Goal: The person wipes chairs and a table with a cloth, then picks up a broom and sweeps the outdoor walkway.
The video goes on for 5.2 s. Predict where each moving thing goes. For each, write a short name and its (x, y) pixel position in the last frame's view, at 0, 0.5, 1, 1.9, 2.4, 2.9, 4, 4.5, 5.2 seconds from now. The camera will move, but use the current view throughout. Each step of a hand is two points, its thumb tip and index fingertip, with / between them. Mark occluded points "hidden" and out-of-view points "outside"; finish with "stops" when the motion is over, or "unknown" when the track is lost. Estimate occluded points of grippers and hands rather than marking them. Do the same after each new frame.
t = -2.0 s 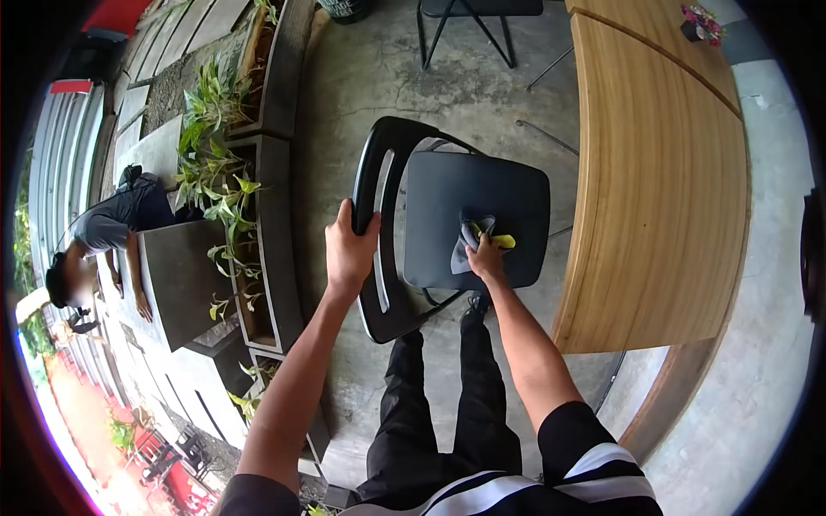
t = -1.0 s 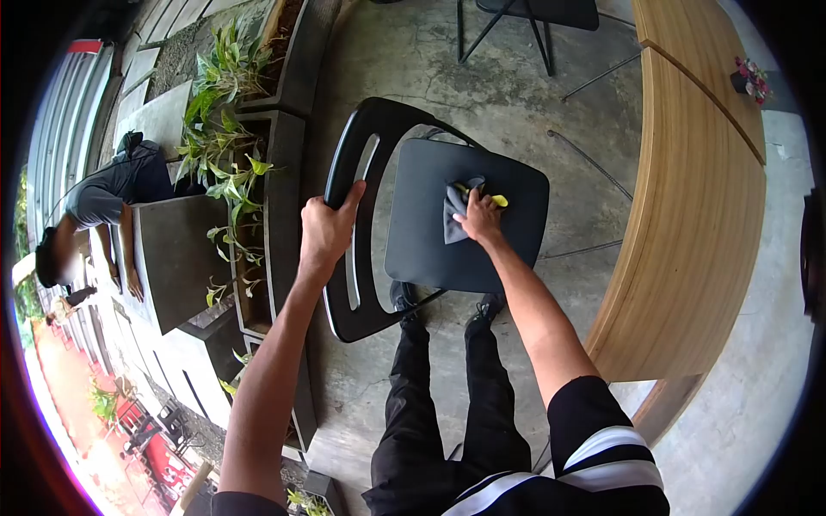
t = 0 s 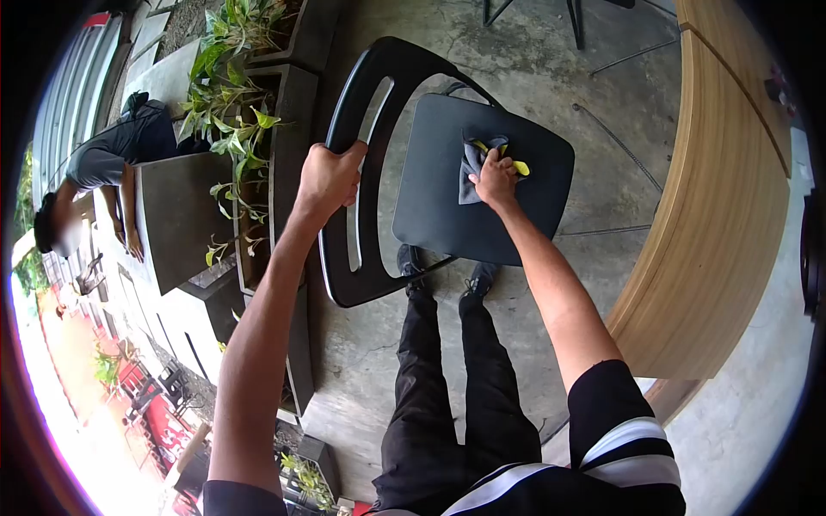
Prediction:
grey and yellow cloth: (484, 165) (474, 131) (442, 181) (538, 140) (446, 187) (500, 164) (524, 159) (434, 201) (485, 227)
black folding chair: (444, 177) (445, 176) (450, 173) (455, 171) (462, 174) (465, 174) (467, 163) (466, 174) (446, 194)
right hand: (471, 177)/(491, 160) (462, 138)/(485, 125) (448, 192)/(446, 178) (526, 138)/(552, 137) (453, 192)/(451, 180) (482, 190)/(485, 177) (519, 160)/(533, 158) (437, 207)/(426, 192) (461, 243)/(476, 220)

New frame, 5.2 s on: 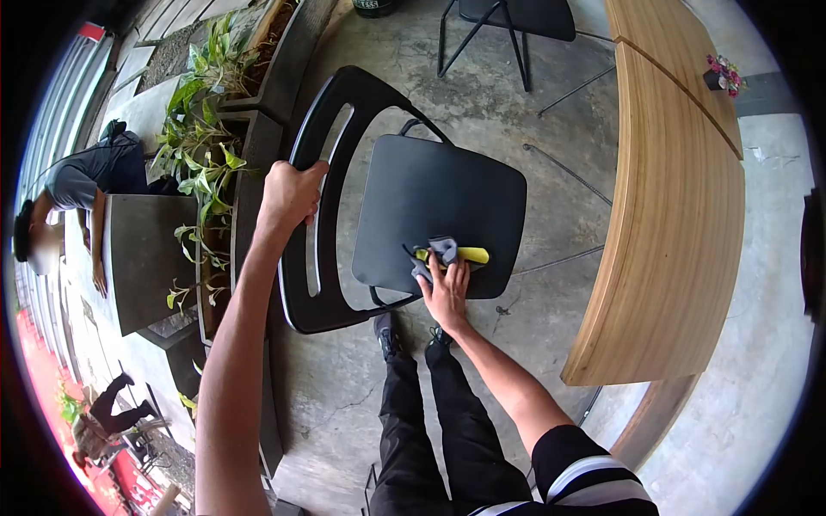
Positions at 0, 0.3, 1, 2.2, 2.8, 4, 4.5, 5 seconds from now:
grey and yellow cloth: (444, 257) (451, 232) (496, 268) (471, 150) (508, 242) (387, 165) (501, 168) (494, 270)
black folding chair: (403, 210) (399, 216) (387, 212) (403, 186) (408, 201) (374, 192) (381, 191) (385, 205)
right hand: (421, 276)/(434, 250) (437, 251)/(444, 224) (474, 285)/(483, 261) (464, 162)/(472, 152) (498, 249)/(509, 247) (376, 183)/(373, 170) (491, 175)/(499, 167) (484, 275)/(499, 272)

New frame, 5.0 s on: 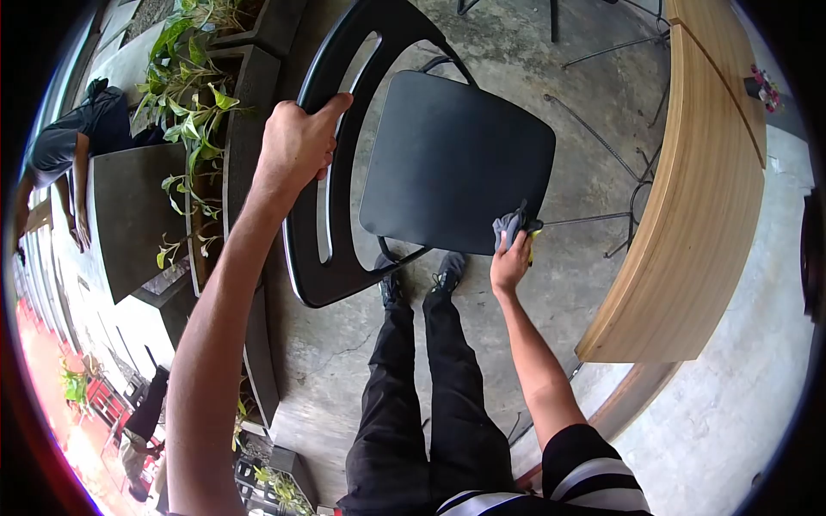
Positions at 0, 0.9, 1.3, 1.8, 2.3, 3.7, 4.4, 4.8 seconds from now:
grey and yellow cloth: (515, 228) (517, 138) (503, 159) (487, 170) (469, 154) (447, 94) (387, 168) (447, 109)
black folding chair: (418, 157) (403, 168) (412, 156) (423, 148) (433, 148) (404, 142) (402, 139) (417, 148)
right hand: (505, 233)/(519, 231) (507, 138)/(520, 133) (491, 163)/(505, 157) (477, 179)/(492, 166) (464, 168)/(470, 146) (433, 131)/(425, 110) (393, 194)/(374, 177) (426, 130)/(435, 106)

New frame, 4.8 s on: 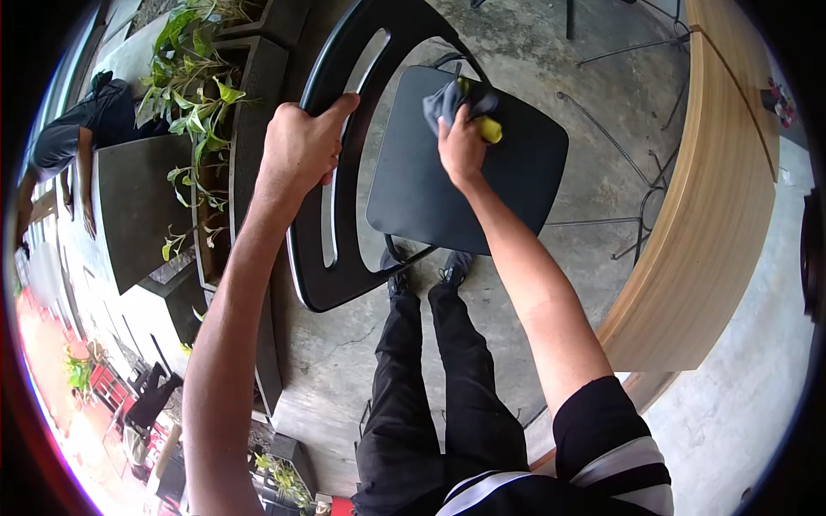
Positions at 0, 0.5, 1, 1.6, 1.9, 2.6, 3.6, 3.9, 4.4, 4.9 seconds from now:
grey and yellow cloth: (458, 107) (406, 106) (546, 159) (536, 233) (489, 255) (391, 260) (391, 255) (391, 254) (395, 254) (429, 156)
black folding chair: (426, 155) (431, 157) (435, 162) (436, 164) (433, 156) (433, 173) (439, 175) (442, 175) (447, 170) (470, 171)
left hand: (356, 102)/(338, 146) (358, 99)/(335, 142) (362, 96)/(336, 139) (361, 97)/(337, 140) (349, 101)/(331, 147) (331, 154)/(321, 182) (339, 144)/(330, 190) (336, 148)/(327, 193) (347, 150)/(339, 196) (361, 200)/(349, 223)
right hand: (436, 129)/(446, 104) (400, 130)/(396, 107) (534, 174)/(550, 164) (523, 242)/(538, 242) (487, 259)/(489, 257) (379, 267)/(382, 259) (385, 266)/(379, 266) (379, 269)/(378, 265) (381, 263)/(386, 259) (412, 151)/(420, 171)

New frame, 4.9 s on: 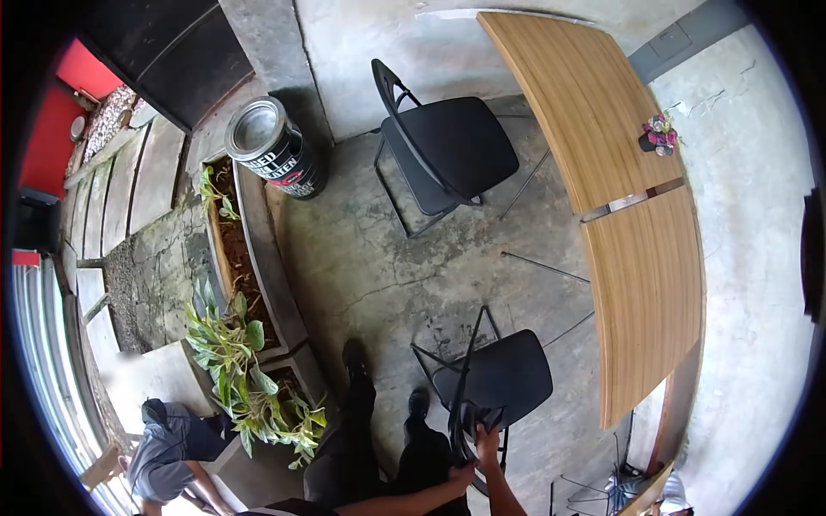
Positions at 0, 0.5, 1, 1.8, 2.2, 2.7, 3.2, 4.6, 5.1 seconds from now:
grey and yellow cloth: (484, 418) (493, 377) (483, 339) (480, 110) (431, 149) (401, 167) (388, 188) (376, 112) (444, 103)
black folding chair: (494, 384) (507, 365) stops
black folding chair: (440, 148) (440, 148) (440, 148) (426, 150) (424, 141) (409, 142) (403, 150) (391, 150) (389, 150)
left hand: (473, 453)/(473, 462) (351, 328)/(351, 334) (364, 160)/(395, 182) (398, 66)/(381, 59) (384, 52)/(374, 47) (385, 47)/(378, 42) (374, 55)/(369, 48) (367, 56)/(358, 53) (369, 56)/(358, 53)
right hand: (479, 425)/(483, 424) (484, 380)/(500, 374) (481, 339)/(474, 344) (475, 107)/(485, 108) (427, 165)/(430, 147) (391, 179)/(398, 168) (369, 193)/(376, 190) (362, 133)/(362, 109) (432, 117)/(440, 98)

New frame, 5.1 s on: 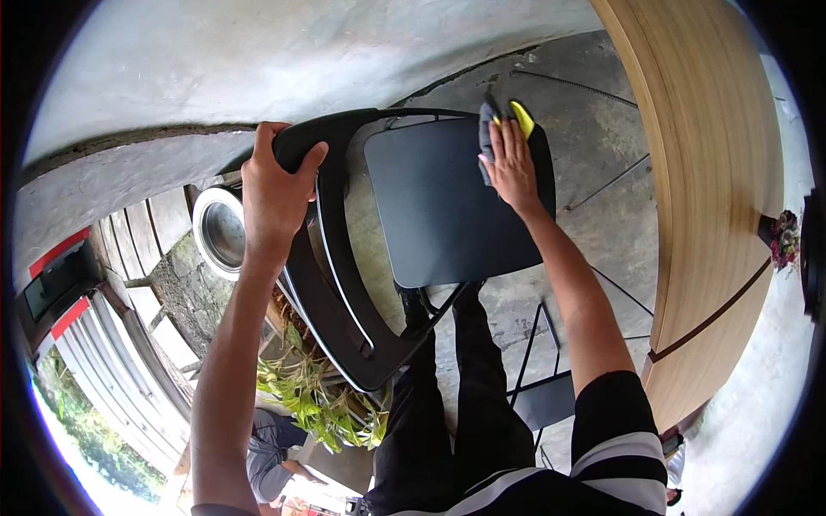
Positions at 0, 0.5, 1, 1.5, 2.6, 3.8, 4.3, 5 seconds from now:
grey and yellow cloth: (502, 130) (550, 222) (539, 272) (525, 256) (443, 184) (476, 261) (485, 139) (459, 225)
black folding chair: (419, 219) (424, 229) (416, 234) (406, 237) (393, 241) (429, 225) (450, 216) (452, 211)
right hand: (482, 155)/(495, 122) (524, 233)/(548, 216) (542, 257)/(565, 248) (509, 250)/(544, 242) (443, 194)/(458, 186) (480, 269)/(487, 261) (491, 141)/(502, 124) (468, 226)/(479, 205)

